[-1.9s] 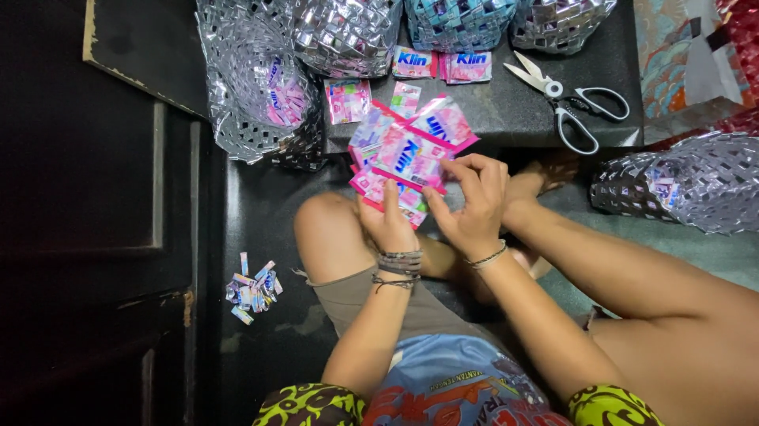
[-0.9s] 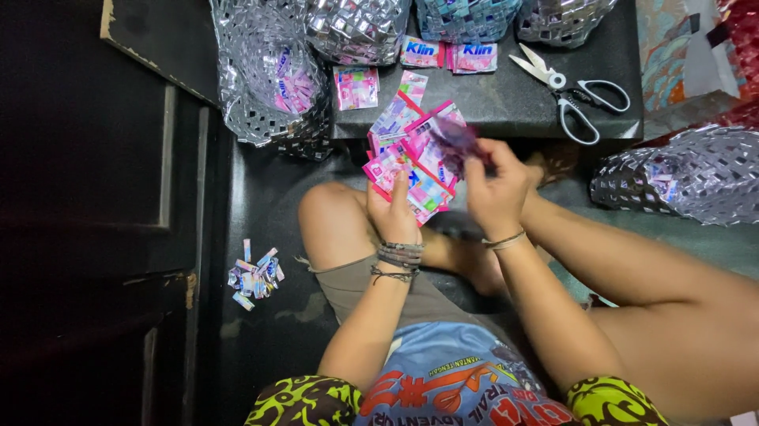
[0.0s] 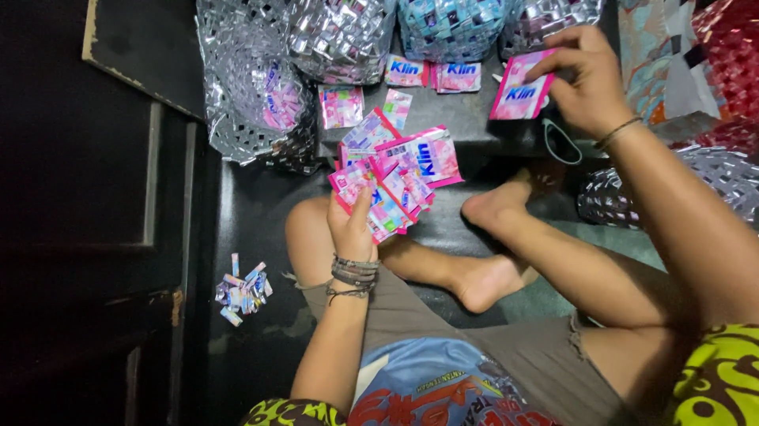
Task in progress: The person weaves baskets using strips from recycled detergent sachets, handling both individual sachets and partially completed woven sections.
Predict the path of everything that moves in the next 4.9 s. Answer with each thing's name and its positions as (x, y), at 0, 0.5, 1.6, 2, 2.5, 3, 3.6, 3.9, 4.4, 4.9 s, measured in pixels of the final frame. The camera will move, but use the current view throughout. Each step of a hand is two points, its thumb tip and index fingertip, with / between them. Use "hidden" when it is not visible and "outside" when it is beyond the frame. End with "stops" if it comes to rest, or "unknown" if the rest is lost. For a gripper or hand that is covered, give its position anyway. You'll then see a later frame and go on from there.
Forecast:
bunch of pink detergent sachets: (385, 183) (404, 165) (449, 148) (404, 142) (401, 159) (410, 157) (422, 145) (414, 142) (410, 137) (471, 141)
pink Klin sachet: (523, 85) (501, 102) (495, 96) stops
pink Klin sachet: (425, 159) (443, 147) (503, 140) (583, 63) (535, 93) (524, 101) (530, 94) stops
pink Klin sachet with red edges and green patch: (372, 202) (390, 188) (437, 169) (396, 170) (394, 184) (401, 182) (414, 171) (409, 169) (406, 167) (459, 167)
left hand: (365, 188)/(357, 173) (386, 172)/(379, 158) (437, 151)/(423, 137) (393, 149)/(372, 138) (390, 164)/(369, 153) (400, 166)/(381, 154) (407, 152)/(391, 141) (402, 156)/(384, 145) (399, 155)/(378, 144) (457, 156)/(443, 145)
right hand: (555, 76)/(530, 74) (541, 89)/(506, 92) (527, 126)/(529, 117) (610, 81)/(626, 74) (555, 119)/(551, 104) (541, 133)/(543, 104) (491, 152)/(493, 142) (458, 167)/(480, 129) (488, 131)/(481, 124) (505, 150)/(527, 137)

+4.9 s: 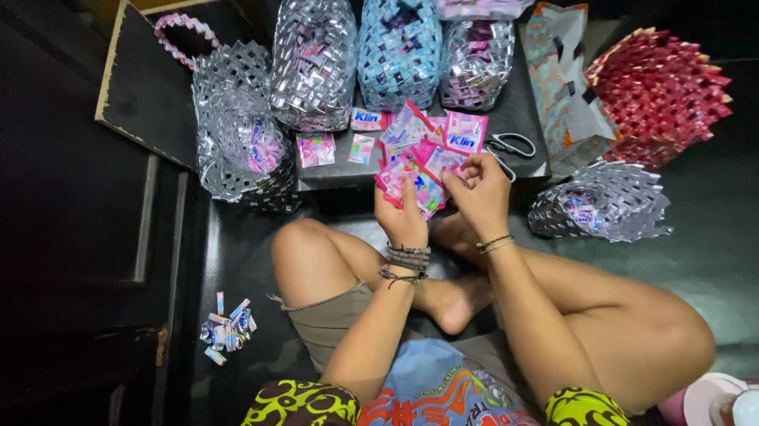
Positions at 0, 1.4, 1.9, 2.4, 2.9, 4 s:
bunch of pink detergent sachets: (417, 166) (473, 126) (457, 119) (409, 100) (420, 108) (432, 113)
pink Klin sachet with red edges and green patch: (410, 187) (467, 138) (450, 137) (404, 121) (412, 130) (425, 137)
pink Klin sachet: hidden hidden (481, 125) (429, 101) (441, 111) (459, 117)
left hand: (407, 178)/(396, 170) (469, 132)/(468, 125) (443, 131)/(433, 120) (394, 111)/(389, 101) (403, 116)/(394, 107) (419, 130)/(412, 119)
right hand: (448, 173)/(465, 162) (494, 144)/(499, 133) (509, 143)/(508, 128) (595, 84)/(585, 106) (538, 98)/(528, 97) (472, 143)/(474, 139)

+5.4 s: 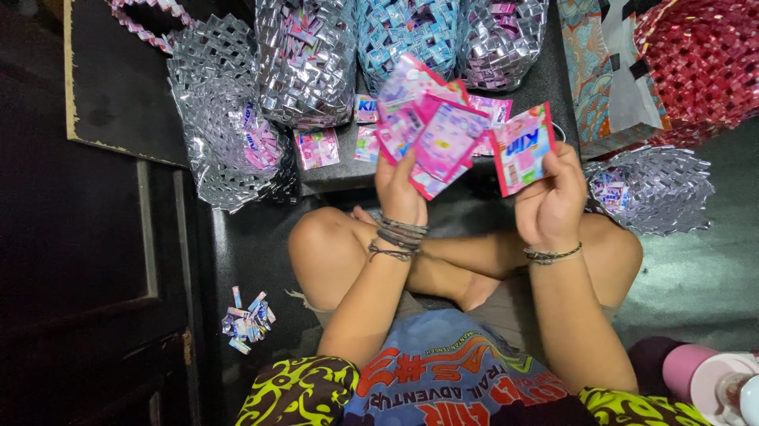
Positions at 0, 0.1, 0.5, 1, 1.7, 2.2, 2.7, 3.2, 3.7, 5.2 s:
bunch of pink detergent sachets: (427, 125) (413, 124) (378, 123) (382, 124) (425, 116) (426, 132) (410, 136) (381, 130) stops
pink Klin sachet with red edges and green patch: (524, 149) (538, 145) (577, 135) (561, 84) (548, 94) stops
pink Klin sachet: (448, 138) (434, 135) (398, 134) (401, 136) (446, 134) (452, 151) (473, 162) (497, 173) (514, 151) (480, 124)
pink Klin sachet: hidden hidden hidden hidden hidden hidden (439, 136) (407, 130) stops
left hand: (411, 146)/(397, 129) (399, 145)/(384, 128) (364, 148)/(352, 127) (368, 149)/(355, 127) (409, 142)/(391, 125) (409, 158)/(398, 139) (393, 158)/(385, 143) (363, 151)/(347, 134) stops
right hand: (552, 152)/(553, 150) (564, 149)/(567, 147) (591, 131)/(592, 120) (570, 73)/(542, 46) (494, 155)/(502, 143) (470, 159)/(491, 135) (501, 163)/(510, 164) (521, 196)/(521, 193) (528, 192)/(523, 179) (502, 153)/(499, 134)

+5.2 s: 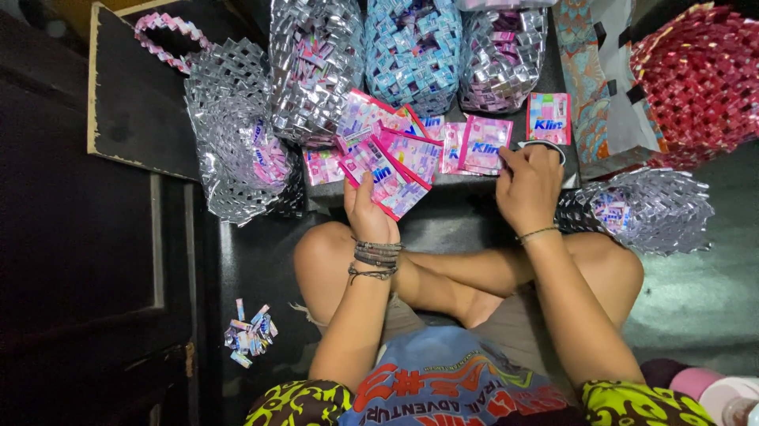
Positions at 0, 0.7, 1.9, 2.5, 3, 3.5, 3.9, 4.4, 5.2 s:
bunch of pink detergent sachets: (387, 154) (430, 167) (397, 155) (398, 158) (403, 161) (402, 163) (393, 160) (401, 163) (453, 189)
pink Klin sachet: (414, 155) (471, 183) (516, 177) (525, 166) (518, 164) (499, 151) (515, 154) (509, 145) (509, 145)
left hand: (367, 171)/(355, 155) (413, 178)/(412, 165) (377, 174)/(372, 162) (379, 176)/(373, 165) (383, 177)/(377, 164) (384, 178)/(380, 166) (373, 177)/(369, 164) (381, 177)/(376, 164) (431, 191)/(434, 184)
right hand: (506, 174)/(503, 155) (476, 181)/(477, 173) (538, 191)/(528, 176) (544, 179)/(553, 171) (533, 181)/(534, 183) (500, 175)/(500, 173) (494, 174)/(492, 174) (487, 183)/(484, 179) (482, 180)/(488, 161)

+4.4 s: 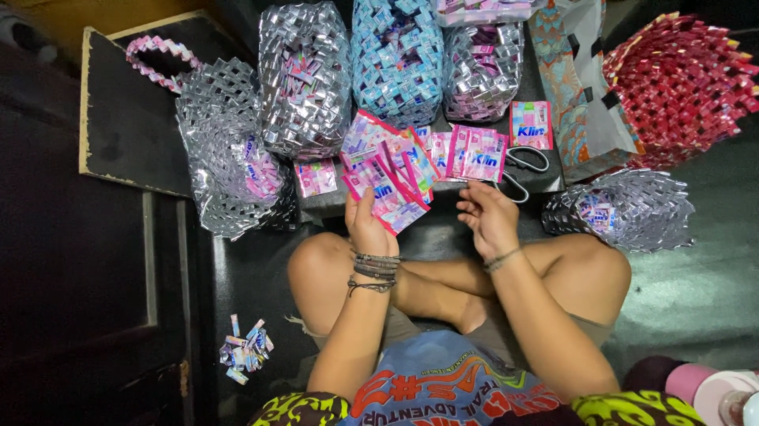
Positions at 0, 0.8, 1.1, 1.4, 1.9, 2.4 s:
bunch of pink detergent sachets: (388, 172) (439, 195) (441, 199) (446, 199) (457, 196) (431, 189)
left hand: (369, 186)/(364, 174) (418, 198)/(420, 191) (425, 198)/(427, 193) (433, 203)/(433, 193) (437, 207)/(437, 195) (406, 199)/(403, 186)
right hand: (472, 188)/(470, 185) (465, 185)/(469, 166) (451, 193)/(454, 179) (461, 190)/(463, 189) (495, 172)/(498, 173) (484, 171)/(489, 160)

